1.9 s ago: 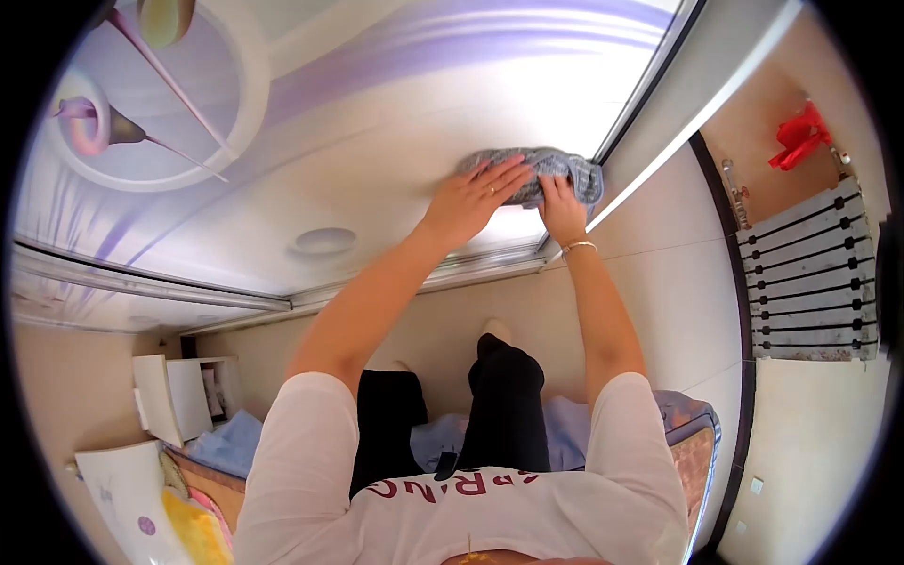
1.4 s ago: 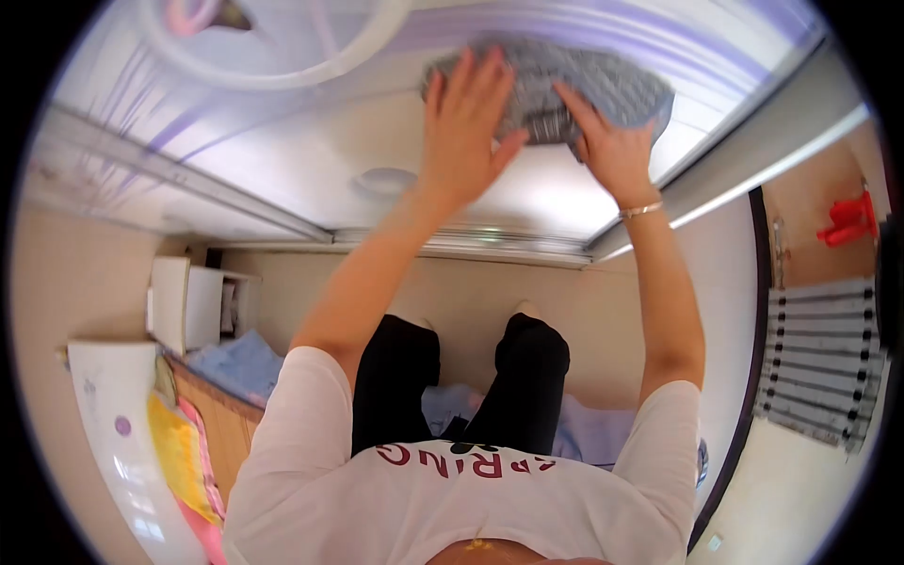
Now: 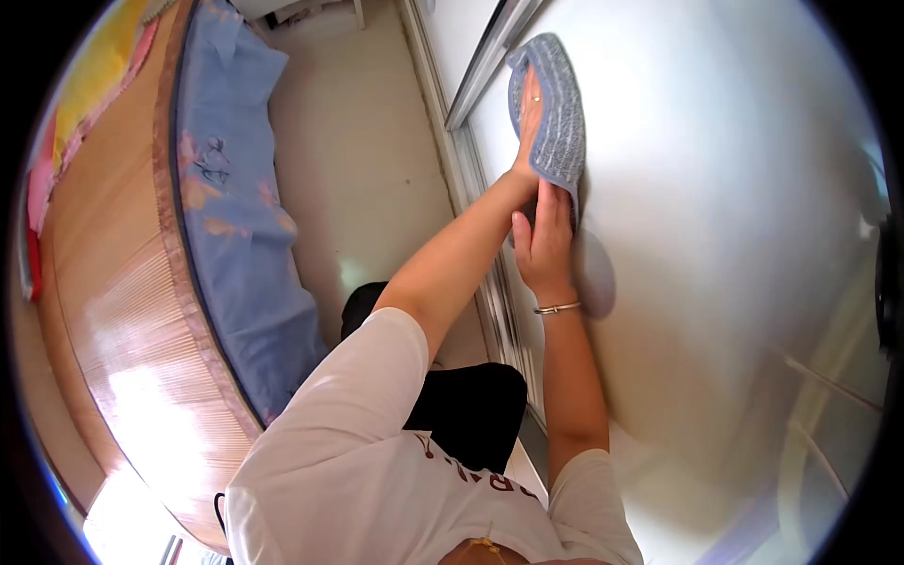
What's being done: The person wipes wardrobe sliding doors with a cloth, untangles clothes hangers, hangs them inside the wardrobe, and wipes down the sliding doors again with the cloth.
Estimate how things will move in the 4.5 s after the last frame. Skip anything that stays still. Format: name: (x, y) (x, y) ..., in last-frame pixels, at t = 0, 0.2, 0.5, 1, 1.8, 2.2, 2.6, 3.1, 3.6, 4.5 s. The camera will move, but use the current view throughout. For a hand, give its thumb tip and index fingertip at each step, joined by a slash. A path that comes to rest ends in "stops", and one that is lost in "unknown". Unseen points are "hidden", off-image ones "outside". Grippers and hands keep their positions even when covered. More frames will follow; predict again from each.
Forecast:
grey striped cloth: (555, 113) (503, 129) (485, 151) (574, 215) (619, 314) (535, 273) (517, 280) (544, 314) (550, 367) (531, 409)
left hand: (580, 110)/(558, 63) (526, 132)/(511, 104) (504, 153)/(493, 134) (597, 213)/(599, 184) (641, 371)/(663, 335) (558, 283)/(547, 248) (522, 270)/(530, 270) (536, 313)/(536, 302) (543, 373)/(546, 361) (499, 415)/(523, 406)
right hand: (518, 212)/(542, 170) (488, 203)/(503, 171) (478, 194)/(490, 170) (520, 304)/(574, 270) (563, 412)/(621, 389) (528, 331)/(547, 311) (509, 303)/(523, 290) (549, 344)/(549, 326) (515, 358)/(522, 343) (523, 407)/(536, 398)

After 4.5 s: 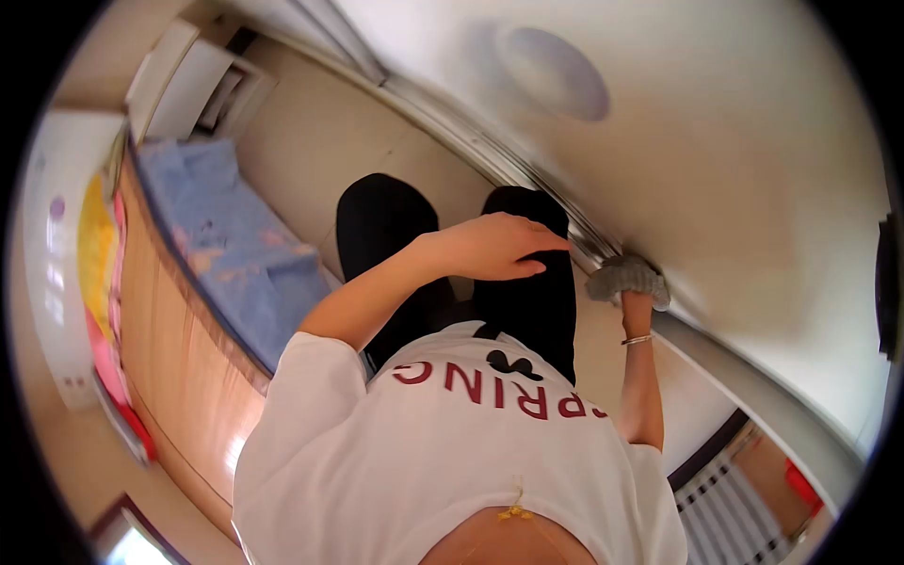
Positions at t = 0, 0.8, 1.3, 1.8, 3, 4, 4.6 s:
grey striped cloth: (629, 280) (394, 96) (418, 109) (497, 168) (492, 192) (149, 285) hidden
left hand: (539, 271)/(566, 247) (234, 322)/(233, 308) (238, 320)/(240, 308) (241, 317)/(240, 304) (248, 317)/(244, 305) (144, 294)/(141, 268) unknown
right hand: (620, 283)/(626, 264) (398, 106)/(395, 106) (418, 121)/(414, 115) (495, 178)/(492, 170) (485, 180)/(480, 181) (149, 278)/(144, 266) unknown

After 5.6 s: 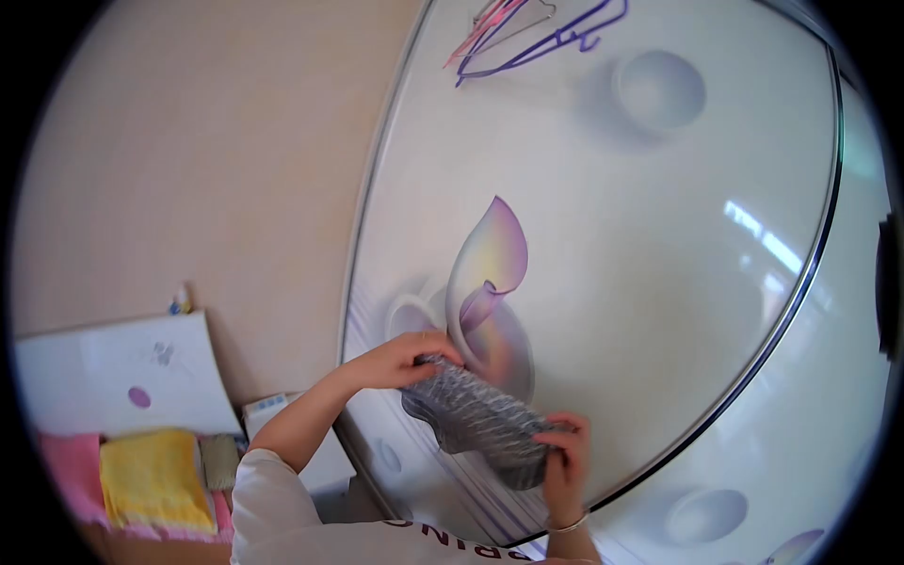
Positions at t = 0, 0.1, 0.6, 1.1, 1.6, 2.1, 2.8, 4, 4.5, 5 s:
grey striped cloth: (477, 421) (492, 390) (629, 204) (698, 119) (698, 116) (702, 116) (701, 117) (616, 160) (591, 97) (579, 111)
purple plastic hangers: (544, 35) (544, 35) (544, 35) (544, 35) (588, 46) (582, 33) (557, 33) (545, 44) (533, 34) (532, 37)
pink plastic hanger: (487, 25) (487, 25) (487, 25) (487, 25) (549, 24) (561, 13) outside (520, 17) (502, 16) (483, 7)
grey wire hanger: hidden (523, 25) (523, 25) (523, 25) (568, 30) (579, 27) (562, 24) (515, 27) outside outside
left hand: (434, 369)/(454, 363) (458, 323)/(473, 322) (598, 170)/(619, 149) (455, 38)/(452, 21) outside outside outside outside outside outside
right hand: (556, 449)/(540, 437) (593, 426)/(571, 414) (622, 220)/(611, 172) (669, 119)/(672, 70) (673, 121)/(669, 75) (673, 120)/(671, 75) (673, 120)/(672, 76) (615, 88)/(612, 102) (554, 5)/(546, 24) (562, 25)/(551, 27)

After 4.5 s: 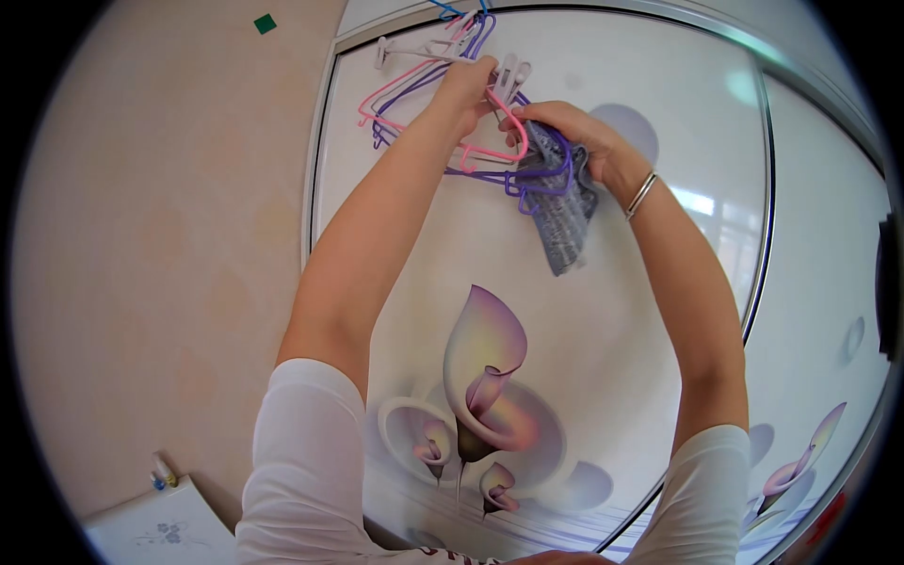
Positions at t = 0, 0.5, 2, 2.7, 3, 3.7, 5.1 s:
grey striped cloth: (561, 198) (542, 204) (546, 207) (547, 207) (545, 208) (548, 209) hidden
purple plastic hangers: (473, 127) (473, 131) (491, 118) (489, 124) (491, 123) (492, 121) hidden
pink plastic hanger: (441, 113) (418, 104) (436, 64) (445, 50) (451, 70) (448, 52) hidden
white clip hanger: (445, 59) (426, 45) outside outside outside (448, 0) hidden
grey wire hanger: (505, 102) (532, 59) stops
left hand: (492, 63)/(504, 69) (460, 64)/(466, 68) (457, 23)/(457, 24) (461, 15)/(463, 23) (485, 34)/(483, 43) (454, 7)/(467, 17) unknown
right hand: (517, 110)/(505, 127) (515, 123)/(500, 123) (528, 125)/(521, 125) (525, 127)/(519, 130) (527, 126)/(520, 129) (542, 130)/(533, 131) unknown

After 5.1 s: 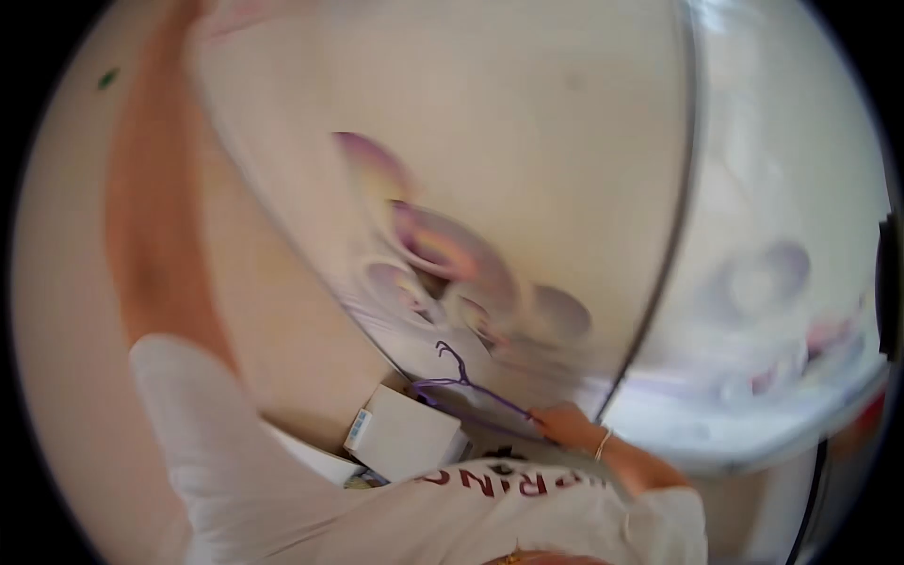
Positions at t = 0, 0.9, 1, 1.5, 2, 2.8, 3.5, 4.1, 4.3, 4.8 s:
grey striped cloth: hidden hidden hidden hidden (494, 368) (430, 416) (408, 430) stops
purple plastic hangers: hidden (576, 488) (570, 457) (511, 383) (427, 356) (435, 526) (433, 560) hidden hidden hidden
pink plastic hanger: hidden hidden hidden (281, 82) hidden hidden hidden (271, 145) stops
white clip hanger: hidden hidden hidden (299, 18) hidden hidden hidden (261, 99) (261, 99) (285, 29)

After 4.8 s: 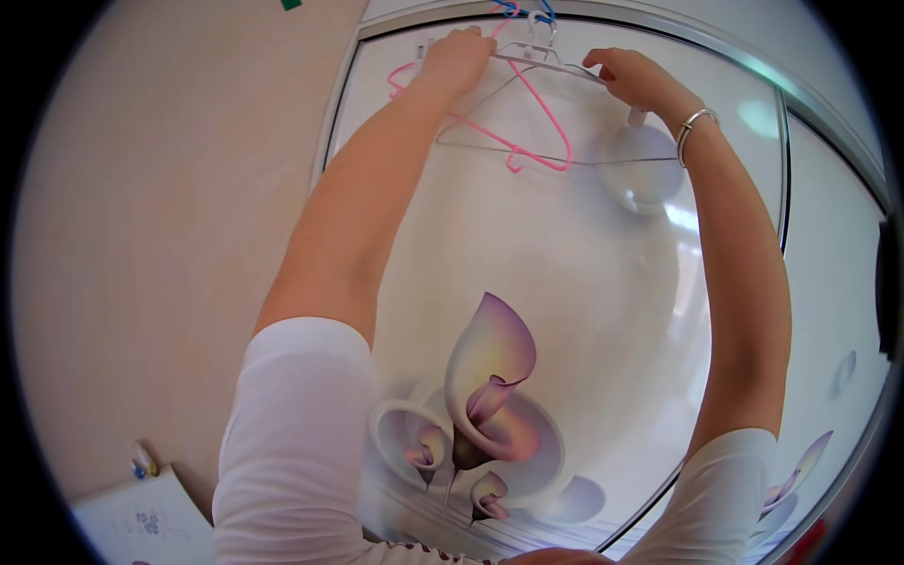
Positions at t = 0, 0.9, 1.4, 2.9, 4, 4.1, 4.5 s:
pink plastic hanger: (494, 113) (494, 113) (494, 113) (494, 113) (543, 81) (561, 70) (610, 56)
white clip hanger: (530, 59) (518, 9) (550, 40) (502, 111) (420, 408) stops
grey wire hanger: (565, 120) (589, 98) (588, 104) (710, 303) (430, 466) (432, 469) (421, 445)
left hand: (478, 59)/(487, 47) outside (510, 34)/(499, 28) (498, 151)/(501, 170) (359, 457)/(369, 453) (355, 456)/(365, 450) (358, 444)/(369, 441)
right hand: (612, 79)/(590, 63) (659, 78)/(619, 46) (646, 91)/(615, 61) (781, 302)/(768, 268) (626, 82)/(609, 68) (641, 76)/(622, 59) (687, 89)/(669, 65)

